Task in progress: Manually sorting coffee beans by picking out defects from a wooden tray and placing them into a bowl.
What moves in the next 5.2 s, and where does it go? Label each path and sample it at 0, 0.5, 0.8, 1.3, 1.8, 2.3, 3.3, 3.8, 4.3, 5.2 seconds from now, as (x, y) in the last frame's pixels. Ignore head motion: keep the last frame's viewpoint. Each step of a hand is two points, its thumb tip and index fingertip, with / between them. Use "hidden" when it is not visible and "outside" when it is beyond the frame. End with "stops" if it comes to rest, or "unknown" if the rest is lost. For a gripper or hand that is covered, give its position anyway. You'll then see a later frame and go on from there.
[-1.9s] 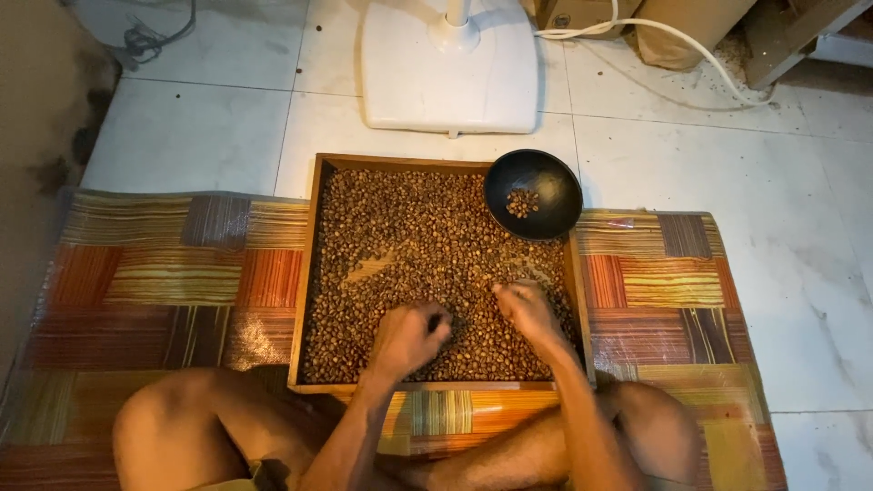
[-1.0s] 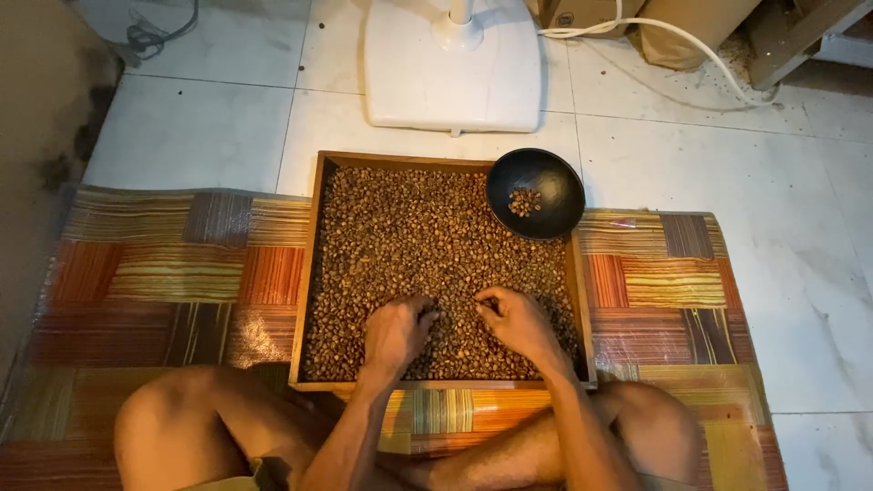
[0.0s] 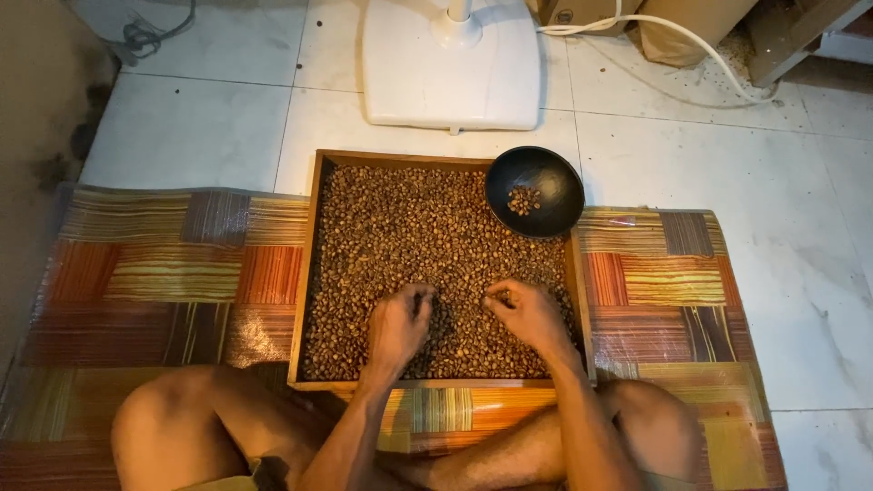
left hand: (425, 306)/(429, 297) (438, 307)/(437, 300) (426, 317)/(428, 286) (438, 306)/(440, 298) (440, 314)/(441, 305) (447, 290)/(444, 275) (412, 292)/(437, 292) (461, 317)/(461, 313) (423, 288)/(421, 273) (438, 307)/(437, 291)
right hand: (490, 307)/(489, 297) (490, 294)/(484, 302) (490, 294)/(481, 277) (491, 299)/(482, 294) (482, 295)/(483, 297) (479, 282)/(476, 280) (495, 295)/(491, 289) (492, 293)/(493, 290) (452, 342)/(444, 351) (475, 311)/(471, 304)

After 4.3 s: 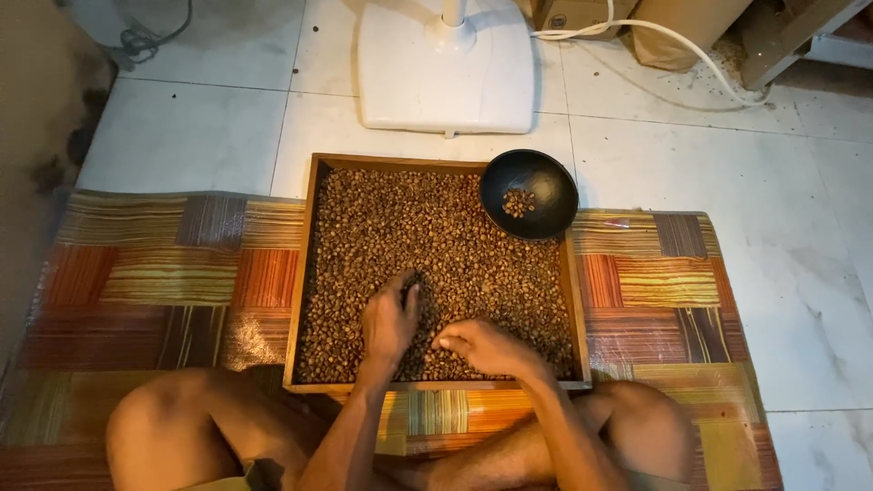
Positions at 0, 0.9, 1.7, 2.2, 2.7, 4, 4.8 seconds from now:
left hand: (418, 290)/(416, 276) (433, 309)/(432, 294) (443, 309)/(440, 297) (396, 286)/(399, 292) (444, 301)/(440, 293) (419, 297)/(423, 291) (426, 307)/(428, 299)
right hand: (447, 344)/(439, 353) (470, 313)/(466, 306) (472, 290)/(469, 291) (472, 292)/(467, 295) (469, 284)/(468, 274) (477, 320)/(472, 314) (492, 296)/(492, 293)

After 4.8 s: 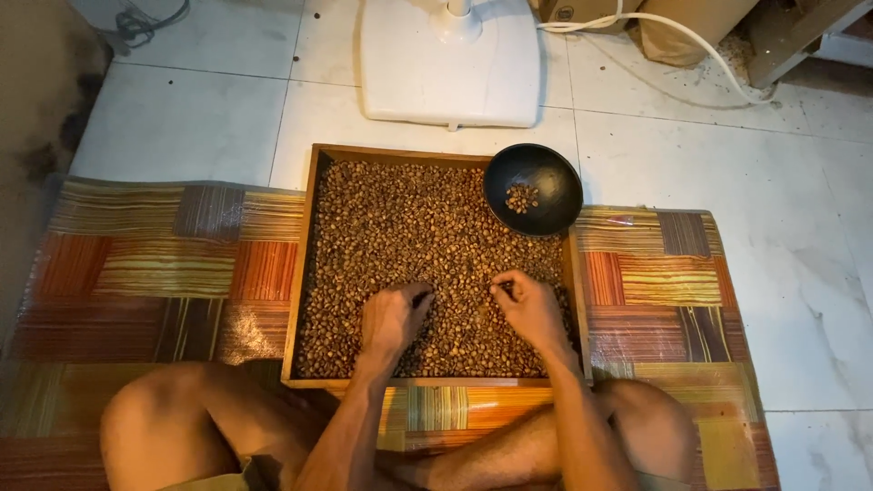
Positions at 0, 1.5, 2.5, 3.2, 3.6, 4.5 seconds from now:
left hand: (428, 303)/(429, 294) (407, 278)/(416, 280) (400, 290)/(418, 287) (450, 304)/(473, 300) (443, 301)/(467, 293) (404, 278)/(377, 249)
right hand: (495, 292)/(495, 289) (492, 276)/(485, 292) (528, 282)/(530, 309) (475, 297)/(466, 304) (499, 269)/(495, 292) (531, 272)/(542, 259)

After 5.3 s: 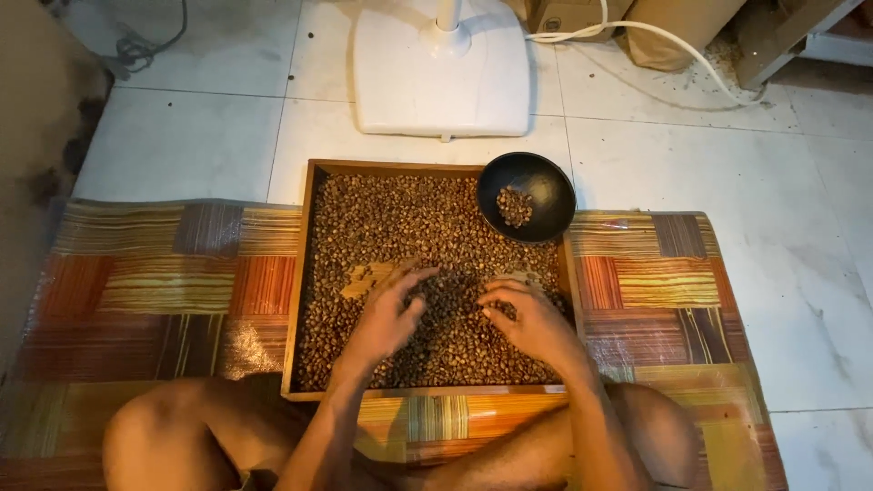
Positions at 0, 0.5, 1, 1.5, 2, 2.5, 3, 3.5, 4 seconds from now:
left hand: (422, 297)/(436, 271) (434, 325)/(437, 316) (439, 321)/(436, 313) (394, 299)/(407, 288) (430, 323)/(425, 317) (449, 328)/(454, 313) (444, 321)/(444, 316) (406, 293)/(417, 282) (414, 305)/(432, 298)
right hand: (488, 308)/(480, 302) (476, 329)/(465, 310) (464, 298)/(458, 292) (495, 304)/(485, 298) (505, 295)/(493, 301) (469, 329)/(466, 326) (497, 311)/(490, 313) (479, 314)/(474, 312) (452, 298)/(447, 293)

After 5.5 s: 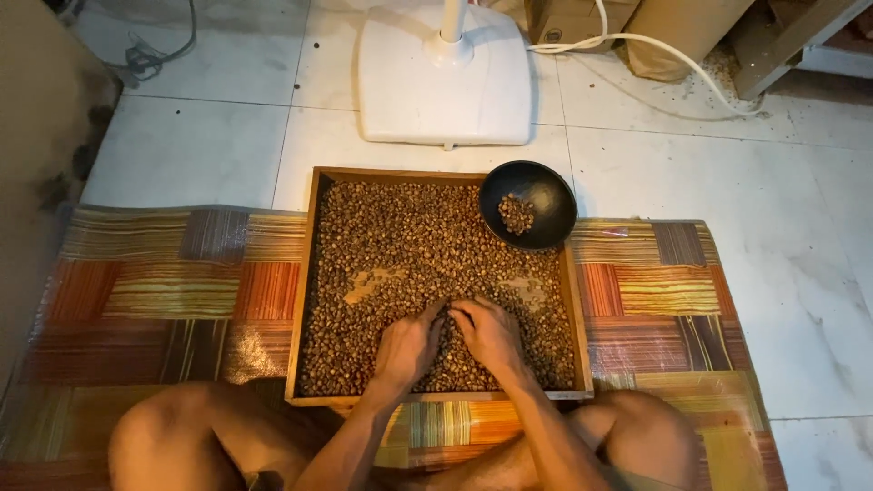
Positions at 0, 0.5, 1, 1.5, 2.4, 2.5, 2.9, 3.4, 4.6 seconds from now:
left hand: (440, 325)/(441, 310) (406, 309)/(418, 310) (434, 327)/(435, 318) (400, 298)/(415, 314) (403, 305)/(413, 321) (400, 306)/(420, 308) (437, 351)/(437, 335) (418, 300)/(430, 313) (398, 295)/(417, 292)
right hand: (457, 308)/(457, 302) (499, 290)/(489, 303) (477, 297)/(475, 303) (473, 321)/(475, 312) (470, 357)/(470, 350) (468, 338)/(468, 342) (467, 307)/(463, 314) (466, 319)/(467, 317) (496, 294)/(482, 289)

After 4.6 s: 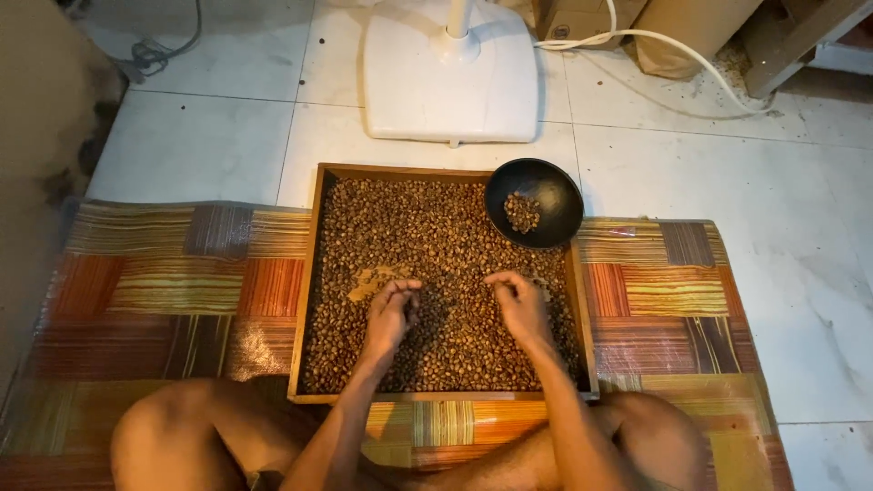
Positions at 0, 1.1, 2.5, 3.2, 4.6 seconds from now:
left hand: (402, 293)/(422, 290) (473, 347)/(486, 337) (426, 309)/(424, 270) (440, 320)/(442, 307) (445, 339)/(445, 334)
right hand: (502, 293)/(487, 287) (475, 313)/(463, 315) (434, 308)/(424, 297) (488, 300)/(479, 292) (490, 307)/(482, 302)

